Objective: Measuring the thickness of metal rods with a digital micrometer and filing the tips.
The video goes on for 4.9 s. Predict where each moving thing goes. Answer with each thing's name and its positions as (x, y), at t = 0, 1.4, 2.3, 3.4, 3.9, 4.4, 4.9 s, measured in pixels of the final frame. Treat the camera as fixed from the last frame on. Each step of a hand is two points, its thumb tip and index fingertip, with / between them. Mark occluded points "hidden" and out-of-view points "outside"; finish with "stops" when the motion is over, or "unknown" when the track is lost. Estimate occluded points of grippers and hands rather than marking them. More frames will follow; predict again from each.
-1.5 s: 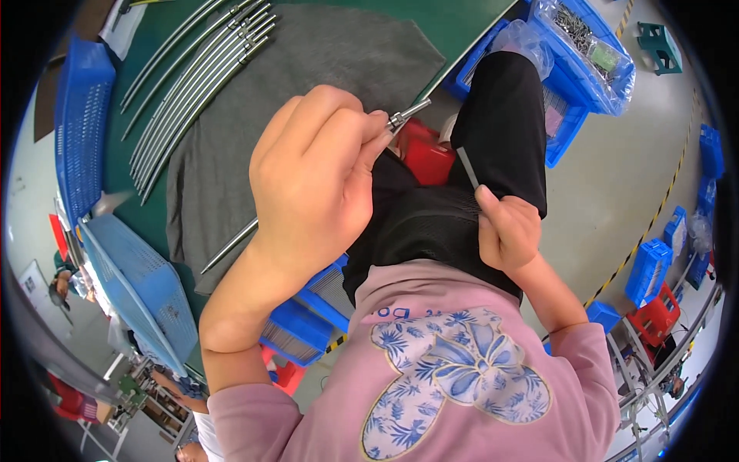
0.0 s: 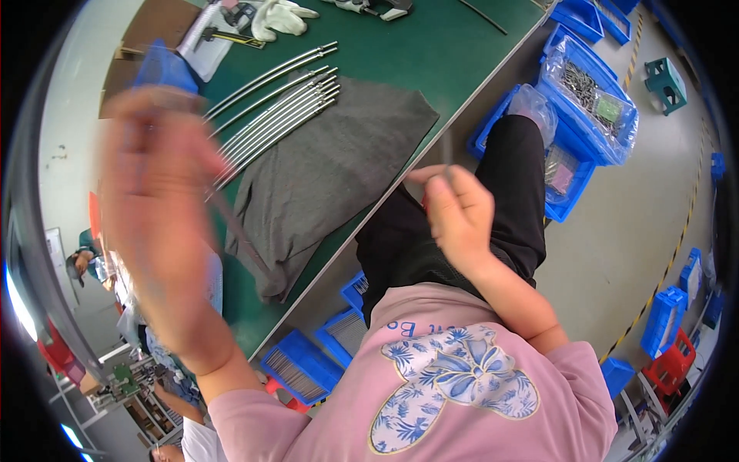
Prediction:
shiny metal rod: (224, 210) (293, 206) (300, 204) (299, 213) (302, 217) stops
flat gray hand file: (447, 159) (489, 124) (441, 151) (457, 123) (468, 120) (461, 120) (458, 132)
left hand: (181, 119)/(192, 100) (396, 169)/(397, 161) (397, 173)/(395, 165) (391, 175)/(400, 156) (396, 169)/(402, 155) (396, 179)/(397, 166) (397, 178)/(398, 166)
right hand: (431, 179)/(411, 178) (508, 135)/(463, 124) (463, 190)/(453, 161) (430, 159)/(445, 146) (435, 154)/(449, 147) (435, 165)/(434, 161) (436, 161)/(442, 149)

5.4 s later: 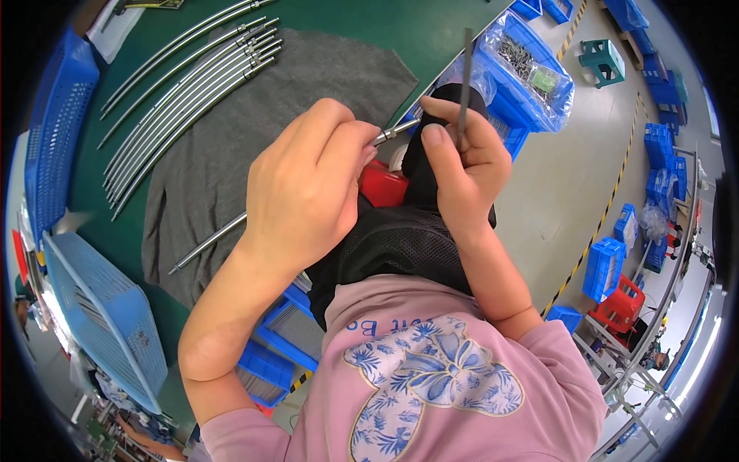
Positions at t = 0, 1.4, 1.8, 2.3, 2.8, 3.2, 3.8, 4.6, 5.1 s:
shiny metal rod: (239, 219) (243, 226) (244, 224) (252, 225) (255, 221) (253, 226) (252, 225) (258, 218) (257, 220)
flat gray hand file: (465, 90) (388, 133) (392, 139) (403, 149) (403, 146) (402, 152) (386, 109) (408, 148) (404, 130)
left hand: (363, 152)/(366, 138) (362, 151)/(363, 142) (359, 151)/(365, 136) (361, 157)/(366, 150) (360, 160)/(369, 146) (366, 147)/(364, 146) (367, 150)/(364, 153) (366, 138)/(363, 140) (367, 139)/(364, 141)
right hand: (423, 132)/(423, 108) (418, 182)/(402, 137) (413, 193)/(394, 153) (443, 200)/(414, 167) (420, 194)/(408, 157) (399, 174)/(387, 147) (418, 174)/(391, 132) (406, 182)/(396, 157) (413, 179)/(399, 145)

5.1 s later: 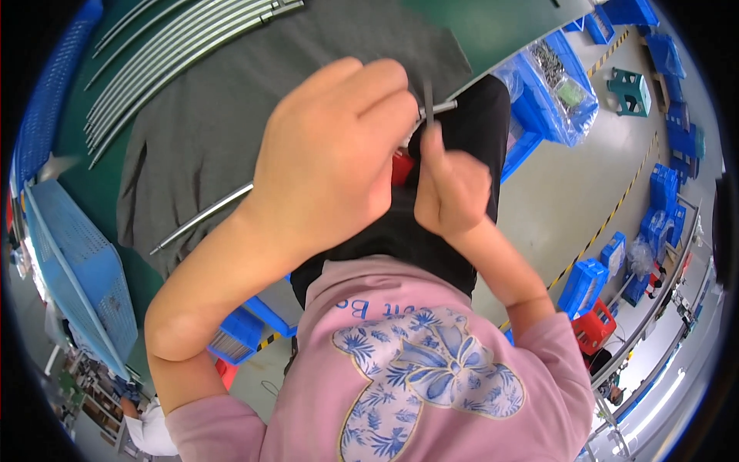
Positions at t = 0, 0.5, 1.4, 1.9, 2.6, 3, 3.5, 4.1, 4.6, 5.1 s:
flat gray hand file: (430, 113) (427, 87) (431, 123) (421, 105) (412, 94) (418, 133) (427, 132) (399, 58) (413, 78) (412, 122)
left hand: (391, 115)/(389, 118) (392, 121)/(390, 125) (390, 117)/(388, 120) (388, 120)/(386, 124) (370, 131)/(379, 127) (381, 119)/(378, 126) (386, 122)/(387, 125) (384, 114)/(385, 117) (381, 113)/(381, 119) (372, 134)/(382, 131)
right hand: (427, 166)/(424, 130) (424, 151)/(420, 104) (442, 191)/(434, 139) (439, 184)/(425, 129) (413, 158)/(406, 120) (408, 160)/(399, 134) (421, 169)/(416, 137) (438, 157)/(415, 88) (424, 162)/(409, 112) (405, 154)/(397, 125)

